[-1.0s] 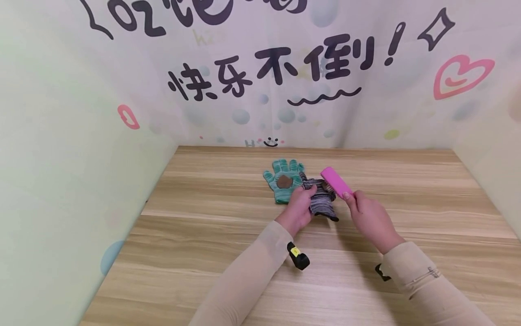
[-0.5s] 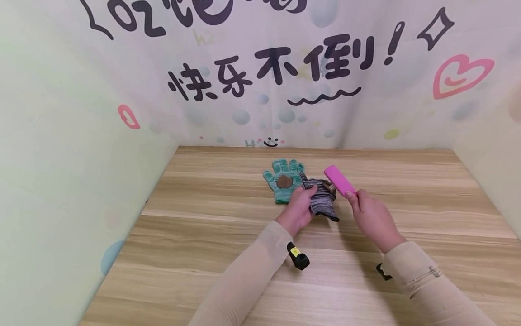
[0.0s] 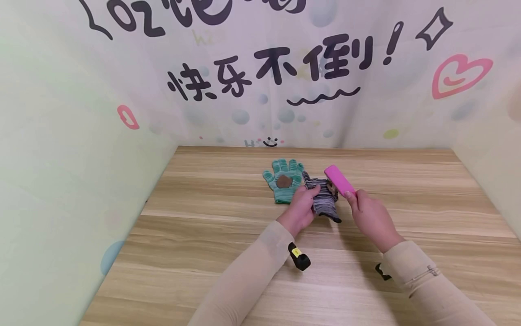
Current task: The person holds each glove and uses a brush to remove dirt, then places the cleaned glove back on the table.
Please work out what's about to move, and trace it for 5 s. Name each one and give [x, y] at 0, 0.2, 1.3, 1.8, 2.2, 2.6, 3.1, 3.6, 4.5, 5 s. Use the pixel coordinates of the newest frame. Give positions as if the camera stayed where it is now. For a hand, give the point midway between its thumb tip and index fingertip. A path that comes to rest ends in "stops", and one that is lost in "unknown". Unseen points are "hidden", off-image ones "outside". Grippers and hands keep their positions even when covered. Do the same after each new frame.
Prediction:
pink brush: [341, 183] [341, 183] [336, 185] [339, 182] [342, 181] [343, 181] [341, 183] [342, 184] [331, 181] [331, 181]

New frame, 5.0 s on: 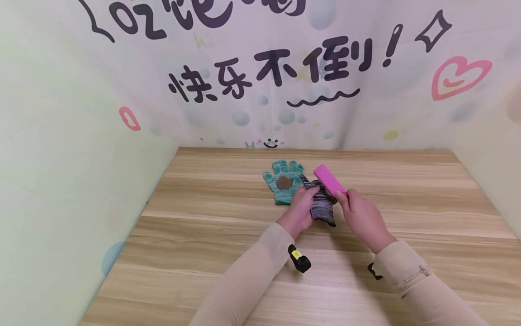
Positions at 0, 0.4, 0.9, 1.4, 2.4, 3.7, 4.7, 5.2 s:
pink brush: [331, 182] [333, 182] [339, 183] [341, 185] [329, 178] [335, 182] [337, 182] [328, 180]
right hand: [339, 198] [342, 199] [347, 199] [349, 201] [338, 195] [344, 198] [344, 198] [336, 196]

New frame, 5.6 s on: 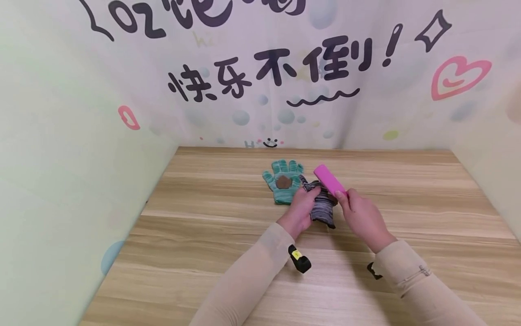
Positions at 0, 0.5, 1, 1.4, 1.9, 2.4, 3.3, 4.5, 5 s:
gray striped knit glove: [323, 203] [320, 199] [318, 196] [317, 195] [315, 192] [315, 195] [318, 198] [327, 210] [328, 216]
pink brush: [330, 181] [333, 183] [335, 184] [337, 186] [340, 185] [341, 184] [341, 185] [324, 187] [325, 187]
left hand: [317, 185] [312, 184] [311, 181] [309, 181] [304, 178] [301, 181] [313, 183] [324, 187] [326, 186]
right hand: [339, 197] [342, 198] [343, 200] [345, 201] [348, 201] [349, 200] [347, 203] [328, 207] [327, 209]

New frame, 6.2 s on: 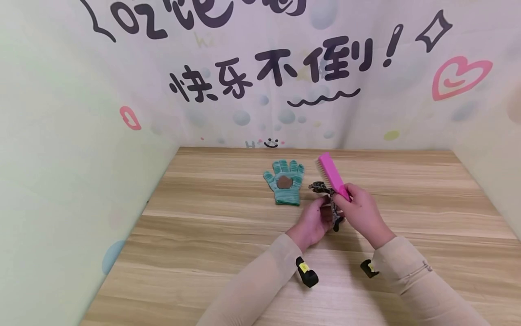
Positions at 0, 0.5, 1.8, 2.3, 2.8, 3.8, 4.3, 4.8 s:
pink brush: [334, 177] [340, 175] [343, 179] [342, 180] [348, 180] [339, 179] [327, 180] [323, 185]
left hand: [331, 197] [327, 193] [324, 185] [326, 184] [324, 185] [316, 181] [322, 185] [315, 184]
right hand: [335, 196] [341, 195] [347, 202] [344, 200] [346, 198] [342, 198] [329, 198] [330, 198]

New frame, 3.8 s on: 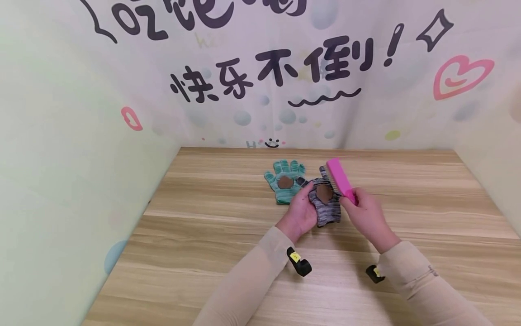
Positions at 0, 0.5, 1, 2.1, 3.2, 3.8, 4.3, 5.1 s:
pink brush: [339, 179] [328, 180] [324, 185] [329, 187] [329, 184] [324, 182] [326, 185] [330, 187]
right hand: [343, 198] [330, 198] [331, 198] [336, 200] [336, 197] [332, 197] [334, 200] [338, 200]

